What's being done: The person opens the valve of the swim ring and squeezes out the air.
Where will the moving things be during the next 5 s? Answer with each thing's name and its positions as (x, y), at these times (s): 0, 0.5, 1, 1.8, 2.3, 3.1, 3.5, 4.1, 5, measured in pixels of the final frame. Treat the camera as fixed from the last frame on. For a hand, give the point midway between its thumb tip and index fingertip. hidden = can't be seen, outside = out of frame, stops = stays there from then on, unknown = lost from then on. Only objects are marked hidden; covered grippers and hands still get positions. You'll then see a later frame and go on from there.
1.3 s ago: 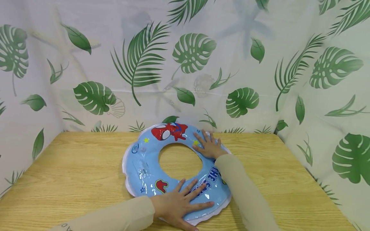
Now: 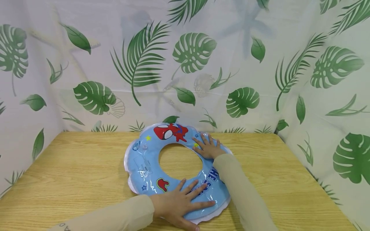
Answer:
left hand: (211, 207) (198, 187) (180, 179) (180, 179) unknown

